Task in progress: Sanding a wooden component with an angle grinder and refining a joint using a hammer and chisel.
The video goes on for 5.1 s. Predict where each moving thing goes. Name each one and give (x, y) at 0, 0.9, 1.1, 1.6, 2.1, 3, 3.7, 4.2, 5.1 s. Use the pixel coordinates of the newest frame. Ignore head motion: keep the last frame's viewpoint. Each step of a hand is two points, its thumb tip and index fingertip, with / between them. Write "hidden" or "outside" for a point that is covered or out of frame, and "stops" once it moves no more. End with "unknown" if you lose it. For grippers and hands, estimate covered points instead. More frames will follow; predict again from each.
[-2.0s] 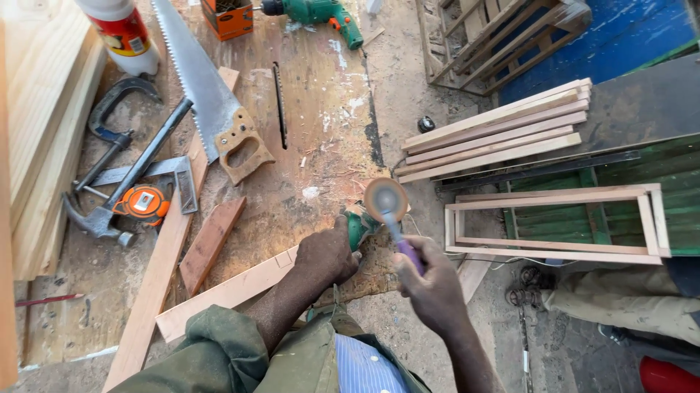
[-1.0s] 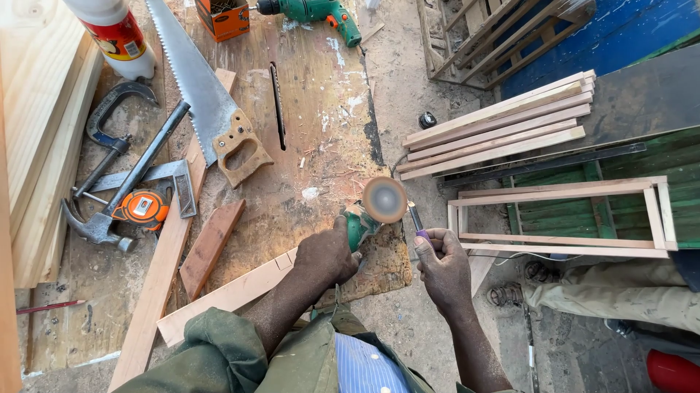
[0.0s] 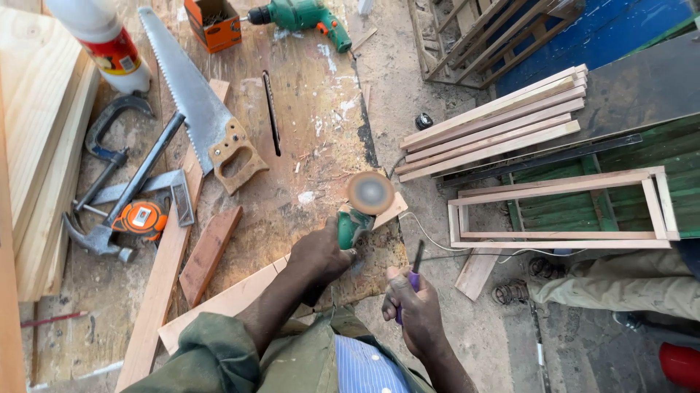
green angle grinder: (352, 222) (429, 224) (450, 232) (487, 241) (593, 237) hidden hidden hidden hidden
purple-handled chisel: (413, 279) (458, 272) (475, 276) (493, 250) (510, 225) (328, 191) (144, 204) (124, 192) (368, 262)
steel claw hammer: (126, 193) (126, 193) (126, 193) (126, 193) (126, 193) (126, 193) (126, 193) (140, 175) (368, 260)
left hand: (353, 254)/(337, 215) (449, 236)/(437, 220) (467, 244)/(469, 253) (522, 258)/(509, 250) (520, 238)/(529, 230) (339, 198)/(331, 191) (156, 225)/(150, 209) (152, 193)/(116, 211) (363, 282)/(358, 264)
right hand: (391, 272)/(395, 288) (443, 251)/(429, 236) (489, 250)/(468, 260) (511, 259)/(471, 240) (572, 278)/(550, 264) unknown

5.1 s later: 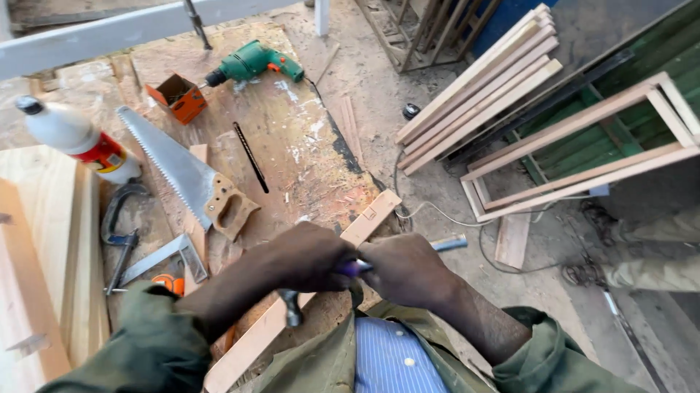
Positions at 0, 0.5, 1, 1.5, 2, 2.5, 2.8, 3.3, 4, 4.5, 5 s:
purple-handled chisel: (348, 267) (381, 161) (374, 174) (380, 186) (389, 183) (373, 164) (375, 172) (372, 178) (371, 161) (355, 175) (366, 155)
steel claw hammer: (361, 265) (488, 273) (476, 262) (473, 171) (451, 205) (454, 242) (452, 237) (460, 184) (484, 128) (468, 223) (480, 231)
notched light wooden piece: (279, 317) (279, 317) (279, 317) (279, 317) (279, 317) (279, 317) (279, 317) (279, 317) (347, 250) (366, 237) (324, 235)
left hand: (348, 288)/(341, 273) (397, 160)/(392, 169) (401, 178)/(377, 188) (405, 190)/(386, 201) (407, 189)/(392, 196) (395, 162)/(385, 174) (401, 176)/(384, 186) (398, 181)/(382, 195) (392, 163)/(383, 175) (371, 166)/(371, 180) (380, 158)/(386, 153)
right hand: (364, 278)/(367, 266) (472, 285)/(474, 305) (477, 259)/(458, 278) (473, 177)/(460, 186) (448, 187)/(436, 220) (451, 233)/(444, 259) (449, 229)/(441, 254) (463, 178)/(449, 205) (482, 123)/(468, 156) (463, 214)/(451, 236) (477, 220)/(465, 247)

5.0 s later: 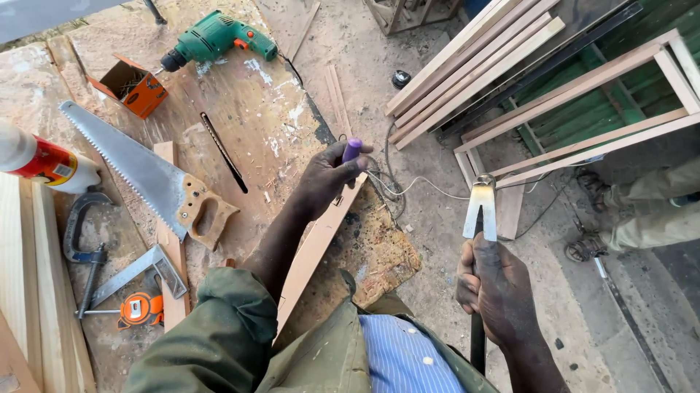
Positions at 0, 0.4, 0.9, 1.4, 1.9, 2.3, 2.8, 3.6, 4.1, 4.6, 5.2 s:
purple-handled chisel: (350, 157) (339, 168) (342, 170) (363, 163) (378, 158) (324, 163) (327, 175) (322, 168) (347, 191) (368, 210) (284, 159)
steel claw hammer: (481, 246) (467, 245) (451, 240) (375, 198) (502, 137) (447, 218) (457, 148) (414, 227) (359, 199) (412, 231) (425, 233)
notched light wooden piece: (306, 257) (306, 257) (306, 257) (306, 257) (306, 257) (306, 257) (306, 257) (306, 257) (306, 257) (304, 267) (306, 242)
left hand: (366, 162)/(374, 153) (367, 170)/(343, 182) (368, 170)/(344, 183) (372, 193)/(353, 201) (397, 176)/(378, 184) (352, 162)/(331, 179) (353, 173)/(330, 188) (350, 162)/(340, 180) (366, 207)/(356, 198) (366, 204)/(357, 205) (298, 140)/(302, 160)
right hand: (478, 238)/(465, 265) (464, 238)/(449, 265) (445, 231)/(441, 263) (412, 184)/(403, 202) (489, 139)/(471, 169) (448, 210)/(435, 244) (464, 174)/(431, 161) (411, 208)/(407, 239) (356, 204)/(366, 216) (406, 212)/(404, 242) (423, 216)/(417, 244)

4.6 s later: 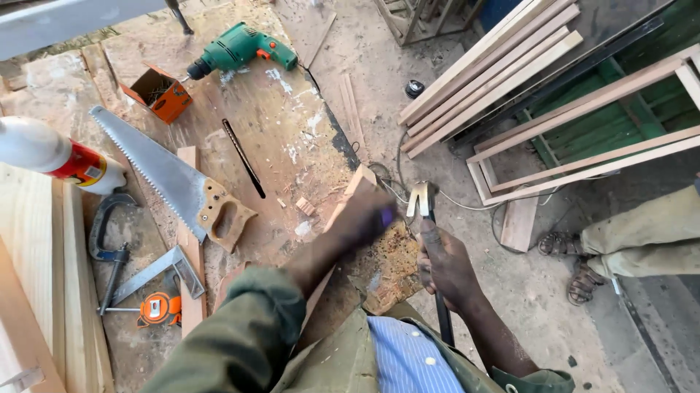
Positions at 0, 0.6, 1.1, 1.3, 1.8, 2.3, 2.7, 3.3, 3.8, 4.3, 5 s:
purple-handled chisel: (384, 218) (304, 166) (298, 184) (292, 203) (332, 249) (418, 207) (494, 215) (451, 229) (407, 251) (367, 177) (357, 191)
steel claw hammer: (430, 240) (443, 242) (436, 231) (423, 232) (366, 256) (432, 234) (510, 238) (472, 239) (429, 260) (461, 253) (442, 261)
notched light wooden piece: (323, 273) (325, 248) (321, 221) (313, 245) (336, 313) (342, 304) (312, 279) (334, 273) (326, 272) stops
left hand: (382, 212)/(373, 213) (318, 148)/(321, 167) (276, 164)/(287, 172) (286, 196)/(286, 210) (338, 250)/(337, 262) (348, 317)/(337, 296) (348, 264)/(343, 247) (347, 291)/(338, 266) (421, 275)/(418, 267) (370, 187)/(365, 182) (389, 188)/(374, 207)
right hand: (424, 221)/(422, 250) (442, 225)/(435, 253) (424, 227)/(415, 231) (405, 234)/(405, 238) (355, 267)/(347, 258) (419, 207)/(421, 205) (490, 214)/(487, 203) (441, 241)/(441, 225) (398, 261)/(401, 251) (436, 247)/(429, 230) (448, 241)/(427, 270)

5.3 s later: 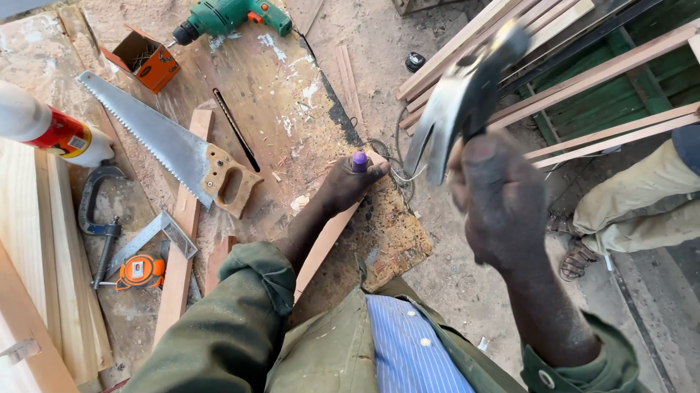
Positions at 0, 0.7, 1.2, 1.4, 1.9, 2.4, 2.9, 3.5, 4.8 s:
purple-handled chisel: (359, 164) (378, 191) (348, 180) (379, 186) (351, 161) (342, 157) (340, 157) (364, 174) (151, 210)
steel claw hammer: (476, 136) (445, 209) (380, 162) (380, 161) (394, 181) (421, 185) (415, 156) (398, 189) (301, 251)
notched light wooden piece: (323, 246) (334, 221) (332, 204) (326, 216) (329, 230) stops
left hand: (389, 169)/(370, 187) (403, 183)/(390, 193) (374, 174)/(369, 183) (392, 170)/(383, 177) (389, 151)/(371, 169) (375, 147)/(361, 167) (373, 146)/(359, 168) (387, 186)/(377, 189) (158, 213)/(144, 217)
right hand: (477, 149)/(451, 174) (429, 185)/(432, 209) (365, 174)/(378, 183) (383, 166)/(382, 175) (378, 165)/(381, 174) (421, 146)/(410, 178) (411, 123)/(400, 161) (392, 191)/(404, 205) (297, 264)/(313, 265)

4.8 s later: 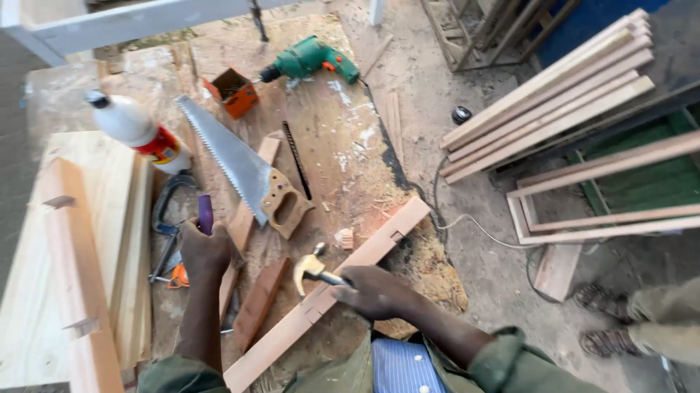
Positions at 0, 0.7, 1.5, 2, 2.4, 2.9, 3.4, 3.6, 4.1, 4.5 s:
steel claw hammer: (334, 279) (229, 262) stops
notched light wooden piece: (323, 297) (346, 267) (362, 291) (379, 300) (382, 296) (383, 285) (383, 273) (386, 280) (381, 279) (380, 278)
hand saw with wooden handle: (247, 172) (245, 163) (639, 256) outside outside (588, 321) (504, 247) (516, 248) (573, 338) (530, 271)
left hand: (218, 223)/(204, 224) (354, 286)/(349, 255) (427, 275)/(420, 260) (468, 243)/(458, 245) (461, 265)/(450, 254) (464, 261)/(449, 248) (463, 261)/(450, 248) (461, 263)/(447, 244) (457, 262)/(445, 246) (464, 261)/(452, 247)
right hand: (333, 292)/(348, 296) (298, 185)/(298, 190) (672, 329)/(682, 289) outside outside (620, 364)/(605, 331) (531, 298)/(529, 277) (525, 277)/(521, 255) (522, 285)/(520, 266) (556, 302)/(546, 280)

